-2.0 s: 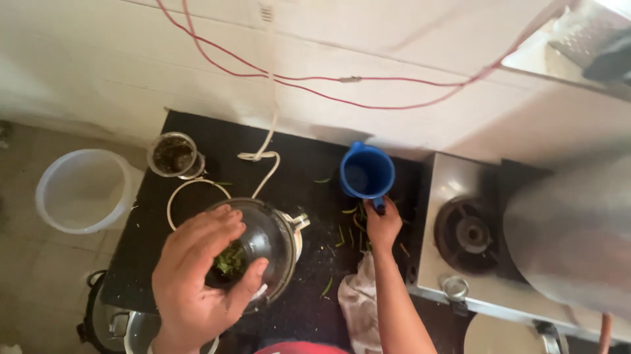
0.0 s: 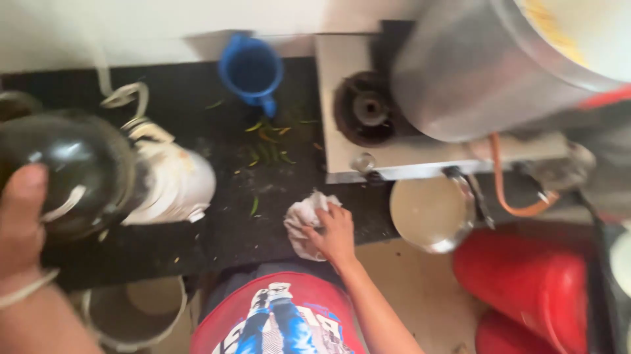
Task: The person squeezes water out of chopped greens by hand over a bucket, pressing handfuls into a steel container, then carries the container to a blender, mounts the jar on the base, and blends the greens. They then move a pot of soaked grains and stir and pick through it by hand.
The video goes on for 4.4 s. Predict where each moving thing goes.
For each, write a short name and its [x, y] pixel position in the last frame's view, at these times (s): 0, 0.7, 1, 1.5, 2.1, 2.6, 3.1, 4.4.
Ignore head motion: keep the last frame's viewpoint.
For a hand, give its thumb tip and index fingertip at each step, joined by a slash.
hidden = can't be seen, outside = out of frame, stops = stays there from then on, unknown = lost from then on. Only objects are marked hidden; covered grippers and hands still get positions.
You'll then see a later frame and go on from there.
beige cleaning cloth: [309, 223] [302, 222] [344, 125] [253, 91] stops
white blender base: [175, 184] [168, 178] [149, 174] [132, 228] [44, 192] [55, 181] hidden [21, 226]
steel blender jar: [133, 177] [122, 173] [96, 166] hidden hidden hidden hidden outside
domed translucent blender lid: [61, 175] [43, 176] outside outside outside [17, 137] [61, 165] outside
left hand: [37, 172]/outside [27, 172]/outside outside [38, 171]/outside [26, 151]/outside [53, 154]/outside [84, 193]/outside outside
right hand: [304, 233]/[314, 213] [309, 233]/[314, 210] [345, 145]/[367, 114] [261, 172]/[258, 154] [256, 153]/[230, 155] [204, 215]/[202, 209] [214, 242]/[219, 234] [236, 276]/[238, 272]

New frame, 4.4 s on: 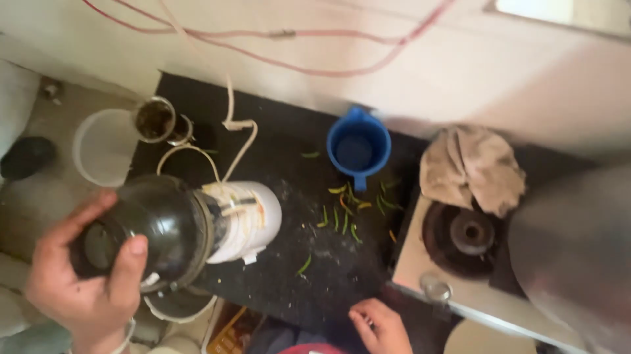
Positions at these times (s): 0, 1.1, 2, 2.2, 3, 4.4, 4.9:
white blender base: [245, 220] [276, 250] stops
steel blender jar: [203, 226] [274, 229] [274, 229] [274, 229] hidden hidden hidden
domed translucent blender lid: [143, 236] [219, 239] [275, 210] [275, 210] [253, 208] [298, 201] [287, 216]
small clear lid cap: [436, 289] [436, 289] [461, 265] [473, 265] [215, 219] hidden hidden
left hand: [135, 238]/[95, 213] [263, 199]/[220, 168] [281, 153]/[262, 142] [286, 158]/[262, 138] [272, 201]/[191, 153] [308, 157]/[302, 158] [300, 165]/[287, 162]
right hand: [354, 314]/[356, 311] [272, 275]/[287, 266] [449, 258]/[467, 250] [454, 246]/[464, 243] [238, 163]/[238, 151] [286, 242]/[301, 243] [301, 240]/[300, 244]

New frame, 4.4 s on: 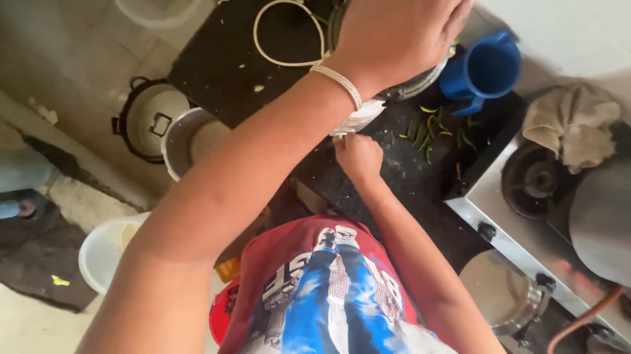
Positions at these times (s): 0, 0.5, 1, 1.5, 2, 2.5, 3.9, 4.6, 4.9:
domed translucent blender lid: [409, 74] [408, 75] [397, 59] [399, 62] [423, 70] [420, 69] [440, 73] [445, 64] [445, 62]
left hand: [464, 13]/[451, 16] [475, 2]/outside outside outside outside outside [504, 20]/[504, 4] [495, 10]/outside [491, 8]/outside
right hand: [335, 142]/[346, 149] [346, 148]/[342, 152] [358, 156]/[360, 156] [386, 171]/[401, 168] [378, 180]/[397, 172] [379, 190]/[398, 177] [401, 175]/[407, 180] stops

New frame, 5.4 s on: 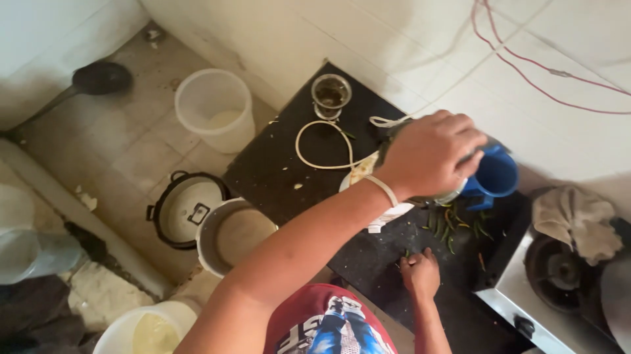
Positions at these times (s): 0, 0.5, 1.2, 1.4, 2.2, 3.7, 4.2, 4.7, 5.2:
white blender base: [373, 194] [372, 201] [379, 216] stops
domed translucent blender lid: [432, 179] [433, 181] [449, 180] [449, 180] [449, 182] [457, 182] [460, 181] [449, 184] [411, 173]
small clear lid cap: hidden hidden [448, 149] [446, 150] [448, 152] [452, 152] [453, 149] [448, 152] [429, 152]
left hand: [478, 154]/[479, 144] [469, 156]/[468, 146] [476, 150]/[478, 143] [475, 151]/[477, 144] [476, 152]/[478, 145] [481, 155]/[484, 147] [482, 153]/[485, 143] [484, 163]/[479, 141] [371, 146]/[366, 160]
right hand: [402, 260]/[408, 261] [400, 258]/[407, 260] [396, 257]/[403, 259] [396, 258]/[403, 260] [398, 257]/[405, 259] [369, 239]/[376, 239] [386, 224]/[385, 224] [428, 208]/[413, 215] [423, 213]/[407, 220]

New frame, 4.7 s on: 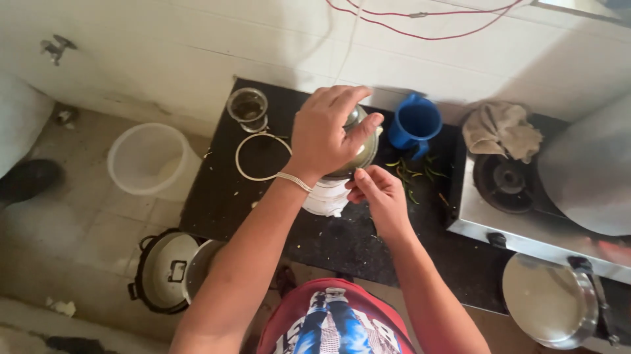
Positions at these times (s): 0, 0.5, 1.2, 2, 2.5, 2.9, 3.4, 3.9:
steel blender jar: hidden [329, 177] [329, 177] [329, 177] [331, 161] [339, 173] [399, 176] [398, 265]
domed translucent blender lid: [355, 144] [336, 147] [335, 145] [338, 126] [354, 81] [255, 128] [269, 218] [273, 202]
small clear lid cap: [353, 116] [343, 122] [343, 122] [358, 97] [380, 58] [246, 107] hidden hidden
left hand: [374, 114]/[364, 96] [290, 136]/[294, 151] [295, 121]/[285, 146] [314, 90]/[292, 115] [317, 32]/[311, 60] [225, 128]/[229, 152] [251, 218]/[255, 230] [276, 204]/[281, 220]
right hand: [362, 172]/[354, 184] [361, 178]/[352, 191] [364, 175]/[358, 198] [400, 144]/[384, 159] [385, 131]/[370, 143] [367, 122]/[366, 145] [434, 103]/[430, 132] [433, 209]/[423, 229]

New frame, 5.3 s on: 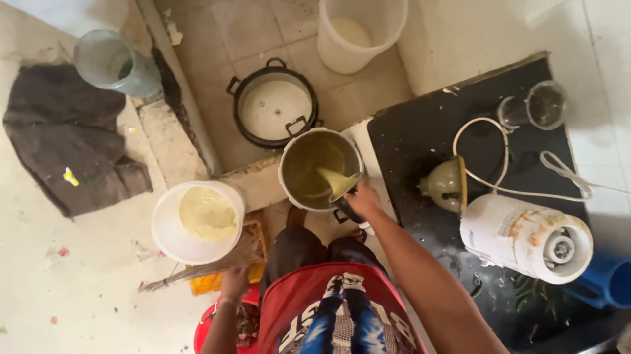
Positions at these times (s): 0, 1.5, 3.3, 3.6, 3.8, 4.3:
steel blender jar: [344, 187] [422, 249] hidden hidden hidden [459, 278]
left hand: [248, 265]/[250, 274] [267, 219]/[263, 218] unknown
right hand: [345, 194]/[356, 186] [453, 273]/[454, 273] outside outside outside outside

